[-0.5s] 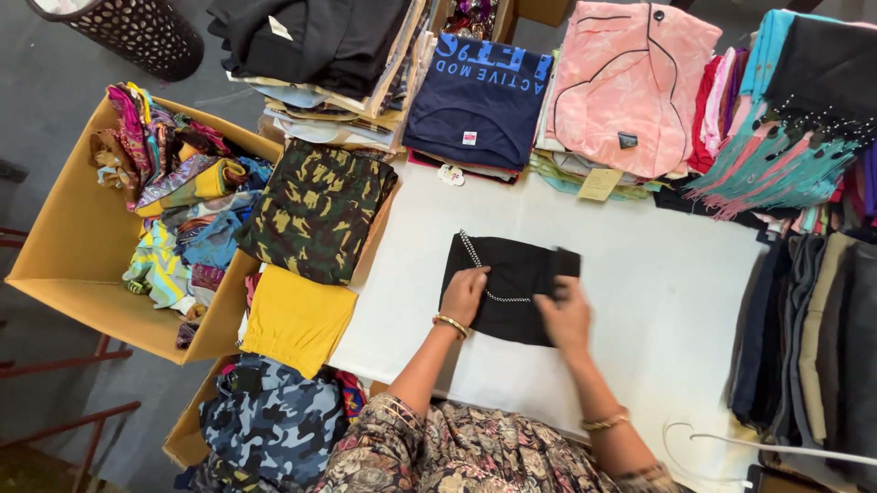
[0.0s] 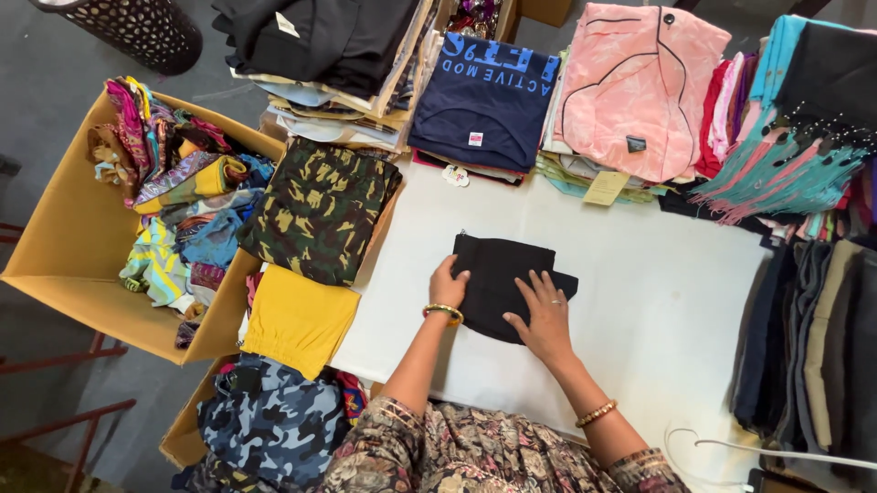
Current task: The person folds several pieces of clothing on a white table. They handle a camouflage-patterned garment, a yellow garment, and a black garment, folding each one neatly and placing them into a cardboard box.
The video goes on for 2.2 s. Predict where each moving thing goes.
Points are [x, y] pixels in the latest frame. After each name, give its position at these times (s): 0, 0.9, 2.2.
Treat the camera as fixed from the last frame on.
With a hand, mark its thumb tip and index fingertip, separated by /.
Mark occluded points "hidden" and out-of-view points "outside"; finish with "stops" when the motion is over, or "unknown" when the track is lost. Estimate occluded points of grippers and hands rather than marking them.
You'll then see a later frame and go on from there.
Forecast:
black folded garment: [510, 285] [501, 288] [548, 285]
left hand: [468, 272]/[460, 255] [462, 275]/[453, 257] [503, 322]/[476, 298]
right hand: [507, 312]/[520, 280] [545, 302]/[546, 285] [586, 281]/[600, 257]

